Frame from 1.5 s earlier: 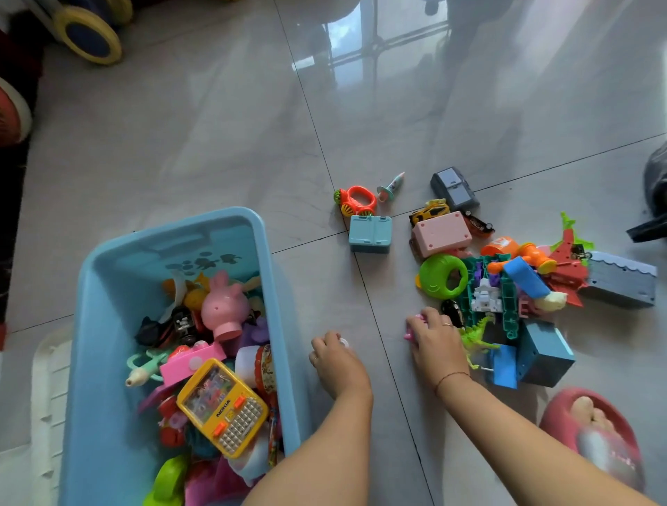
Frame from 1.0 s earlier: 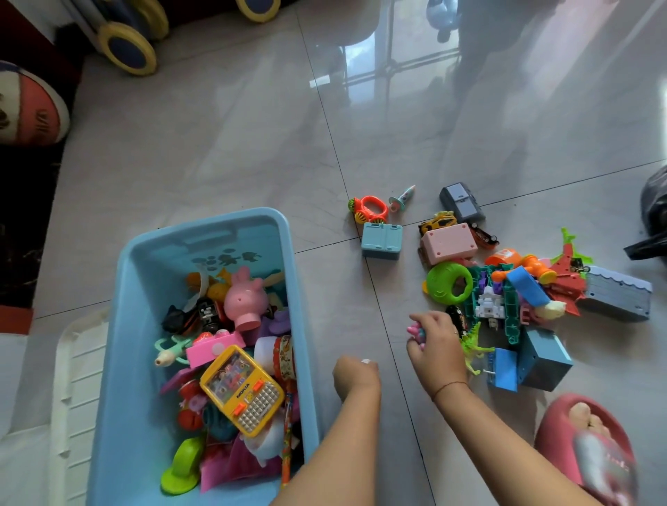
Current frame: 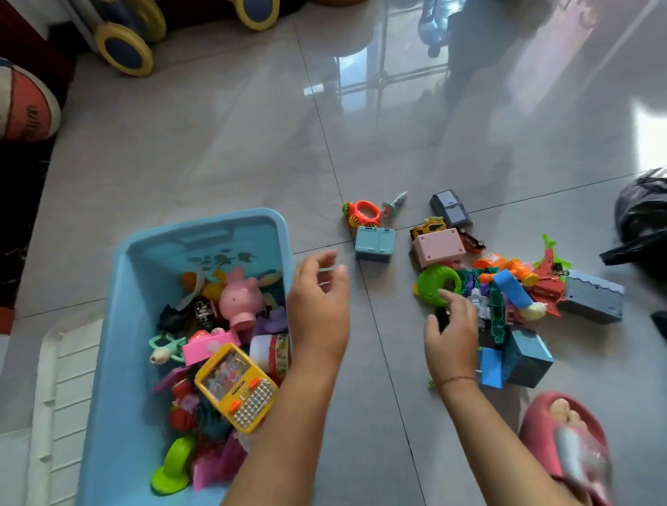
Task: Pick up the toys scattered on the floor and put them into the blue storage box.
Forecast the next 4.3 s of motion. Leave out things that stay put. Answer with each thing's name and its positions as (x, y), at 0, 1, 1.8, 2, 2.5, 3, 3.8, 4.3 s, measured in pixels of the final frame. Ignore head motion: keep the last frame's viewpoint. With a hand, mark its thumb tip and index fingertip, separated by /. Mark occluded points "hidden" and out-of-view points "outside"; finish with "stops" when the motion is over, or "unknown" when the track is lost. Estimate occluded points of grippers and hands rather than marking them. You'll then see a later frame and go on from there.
green toy dinosaur: (440, 345) (396, 339) (138, 278) (176, 280) (191, 283) stops
dark teal toy cube: (527, 358) (480, 348) (233, 258) (241, 261) (253, 256) stops
black toy car: (442, 317) (442, 317) (442, 317) (442, 317) (442, 317) (411, 315) (214, 397) (178, 343)
blue toy block: (491, 367) (491, 367) (491, 367) (491, 367) (491, 367) (453, 348) (292, 348) (238, 364)
left hand: (337, 263)/(333, 250) (418, 357)/(409, 328) (157, 275)/(110, 253) (183, 273)/(119, 242) (418, 321)/(406, 284) (405, 335)/(408, 325) (242, 377)/(263, 340) (190, 337)/(195, 335)
right hand: (432, 316)/(439, 292) (470, 351)/(502, 337) (222, 279)/(226, 227) (273, 263)/(278, 214) (437, 347)/(471, 329) (437, 360)/(469, 329) (281, 359)/(291, 312) (343, 340)/(348, 315)

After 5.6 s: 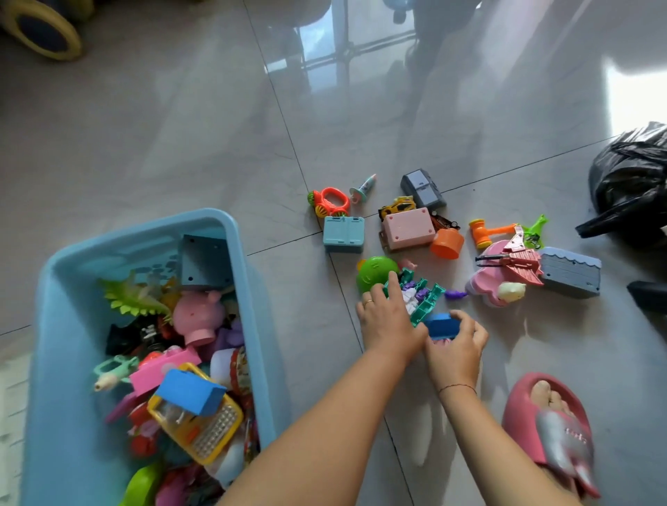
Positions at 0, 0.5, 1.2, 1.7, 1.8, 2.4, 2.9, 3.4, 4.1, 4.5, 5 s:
green and white robot vehicle: (415, 298) (151, 380) (126, 465) stops
blue toy bathtub: (442, 326) (296, 355) outside stops
round green toy: (376, 273) (376, 273) (376, 273) (378, 272) (379, 277) (365, 339) (69, 388) (140, 304) (110, 298) stops
gray scalloped toy house: (570, 271) (570, 271) (570, 271) (558, 262) (558, 266) (424, 327) (171, 326) (206, 308) (212, 319) stops
small purple toy eggplant: (455, 294) (455, 294) (455, 294) (455, 294) (455, 294) (455, 294) (455, 294) (455, 294) hidden hidden (362, 298)
small pink toy chair: (449, 350) (449, 350) (449, 350) (449, 350) (449, 350) (449, 350) (449, 350) (449, 350) (449, 350) (404, 380) (410, 291)
left hand: (422, 319)/(389, 267) (187, 407)/(65, 418) (319, 312)/(290, 273) (391, 289)/(381, 248) (387, 293)/(383, 258) (388, 350)/(355, 312) (115, 376)/(28, 364) (152, 303)/(108, 285) (328, 267)/(314, 237) (336, 333)/(341, 318) (361, 296)/(357, 295)
right hand: (423, 331)/(447, 312) (251, 404)/(287, 338) (473, 300)/(486, 291) (537, 282)/(565, 248) (539, 287)/(562, 256) (405, 343)/(437, 309) (152, 349)/(211, 273) (199, 349)/(180, 304) (383, 376)/(412, 352) (387, 379)/(411, 360) (398, 295)/(411, 281)

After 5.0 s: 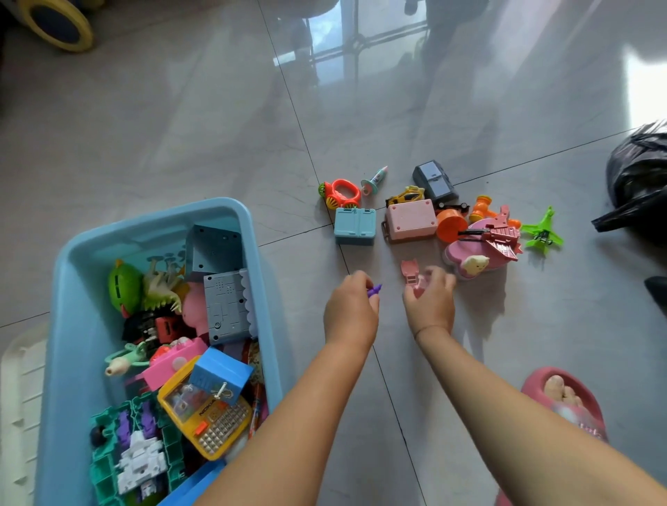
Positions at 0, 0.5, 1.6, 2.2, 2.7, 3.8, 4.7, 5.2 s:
small purple toy eggplant: (373, 290) (343, 267) (131, 337) (131, 337) (131, 337) hidden hidden hidden
small pink toy chair: (421, 284) (405, 280) (170, 324) (170, 324) (170, 324) hidden hidden hidden
small pink toy chair: (410, 271) (402, 290) (140, 306) (140, 306) (140, 306) (140, 306) (140, 306) hidden
pink toy house box: (411, 220) (411, 220) (411, 220) (417, 225) (271, 208) (101, 339) stops
cream toy animal: (474, 264) (474, 264) hidden (468, 276) (353, 258) (168, 331) stops
orange toy cup: (450, 225) (450, 225) (450, 225) (450, 225) (450, 225) (446, 226) (252, 232) (169, 291)
red toy spaceship: (499, 237) (499, 237) (499, 237) (499, 237) (499, 237) (476, 239) (390, 220) (170, 356)
left hand: (374, 288)/(369, 287) (348, 265)/(342, 247) (381, 218)/(360, 185) (413, 234)/(403, 203) (291, 225)/(224, 192) (429, 246)/(439, 203) (218, 223)/(209, 226) (132, 255)/(116, 237)
right hand: (410, 288)/(423, 273) (401, 283)/(411, 271) (467, 253)/(496, 233) (458, 276)/(468, 263) (331, 262)/(351, 242) (464, 255)/(464, 225) (360, 237)/(364, 194) (197, 355)/(178, 334)

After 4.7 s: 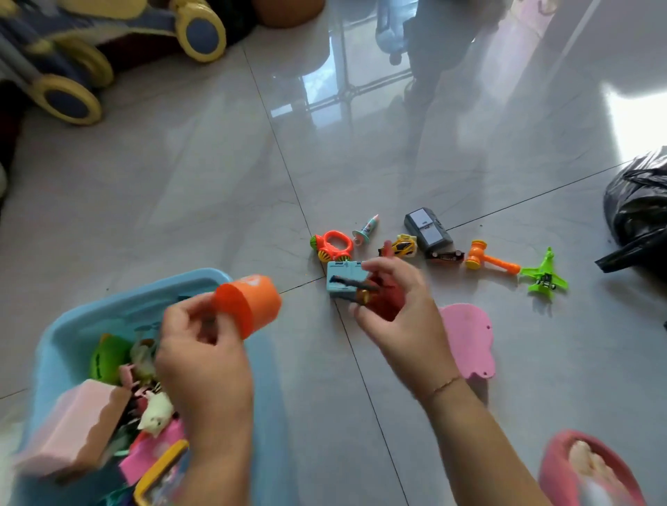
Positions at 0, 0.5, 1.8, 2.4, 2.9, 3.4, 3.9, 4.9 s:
blue storage box: (141, 412) (141, 412) (141, 412) (141, 412) (261, 358) (300, 288) stops
orange toy cup: (248, 305) (166, 366) (290, 230) stops
red toy spaceship: (384, 292) (159, 445) (301, 277) stops
orange-red ring rattle: (332, 245) (332, 245) (261, 300) (263, 310) stops
light teal toy fridge: (345, 279) (345, 279) (376, 358) (318, 355) stops
orange toy hammer: (488, 259) (488, 259) (488, 259) (488, 259) (488, 259) (488, 259) (502, 261) (345, 176)
green toy airplane: (544, 276) (544, 276) (544, 276) (544, 276) (544, 276) (544, 276) (550, 282) (454, 223)
left hand: (213, 301)/(204, 305) (130, 335)/(116, 316) (281, 308)/(257, 291) (30, 499)/outside (185, 370)/(152, 371) (443, 218)/(409, 179) (481, 280)/(492, 247) (348, 169)/(351, 157)
right hand: (354, 309)/(355, 269) (185, 450)/(168, 424) (360, 372)/(390, 338) (255, 466)/(287, 401) (349, 340)/(354, 331) (482, 282)/(480, 249) (532, 304)/(541, 264) (467, 227)/(470, 214)

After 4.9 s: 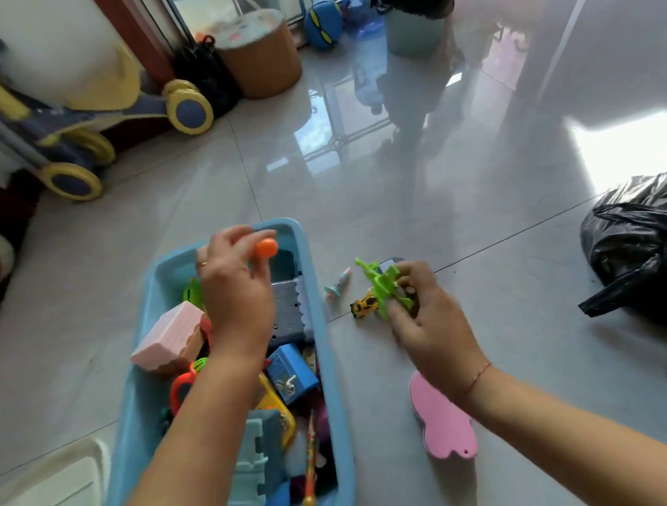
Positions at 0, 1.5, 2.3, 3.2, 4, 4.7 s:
orange toy hammer: (265, 248) (236, 328) (217, 327) stops
green toy airplane: (384, 285) (242, 272) stops
flat gray toy cabinet: (391, 267) (416, 283) (441, 297) (190, 255) (212, 281) (212, 281)
yellow toy car: (365, 305) (365, 305) hidden (160, 277) (192, 499) (192, 499)
left hand: (261, 244)/(266, 231) (234, 336)/(235, 307) (370, 308)/(365, 278) (161, 294)/(168, 260) (152, 468)/(173, 400) (355, 283)/(339, 256)
right hand: (384, 295)/(383, 283) (412, 305)/(418, 304) (446, 320)/(451, 312) (231, 269)/(193, 231) (200, 312)/(206, 272) (399, 343)/(405, 292)

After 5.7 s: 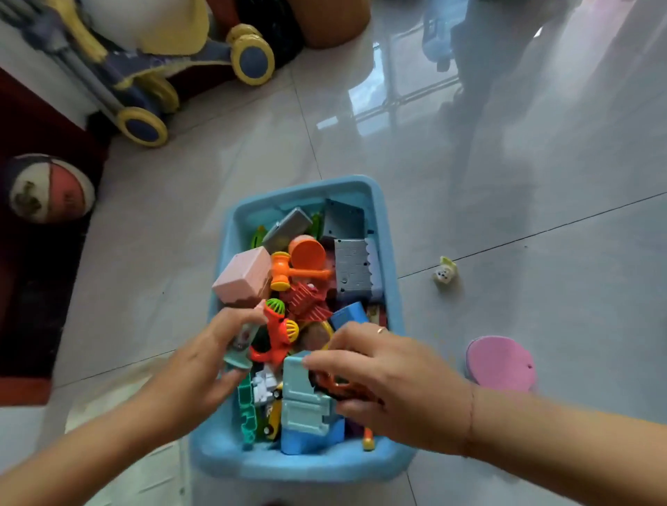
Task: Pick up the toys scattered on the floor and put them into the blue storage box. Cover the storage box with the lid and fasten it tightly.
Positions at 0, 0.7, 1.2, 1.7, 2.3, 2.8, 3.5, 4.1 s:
blue storage box: (304, 329) (304, 329) (304, 329) (304, 329) (304, 329) (304, 329) (314, 483) outside
pink toy house box: (243, 276) (243, 276) (243, 276) (243, 276) (243, 276) (243, 276) (243, 276) (255, 383)
teal toy syringe: (244, 339) (235, 431) hidden hidden hidden hidden hidden hidden
small white and yellow figure: (445, 271) (445, 271) (445, 271) (406, 288) (273, 347) outside stops
pink bunny-shaped box: (500, 366) (500, 366) (500, 366) (527, 368) (446, 335) (310, 309) (310, 309) (317, 434)
left hand: (253, 372)/(274, 322) (231, 410)/(230, 397) (456, 255)/(463, 216) (443, 288)/(446, 283) (312, 318)/(286, 286) (222, 407)/(194, 369) outside (238, 443)/(229, 390)
right hand: (341, 395)/(308, 356) (365, 402)/(365, 404) (478, 430)/(502, 361) (512, 411)/(506, 340) (472, 312)/(445, 311) (380, 383)/(387, 351) outside (282, 483)/(318, 409)

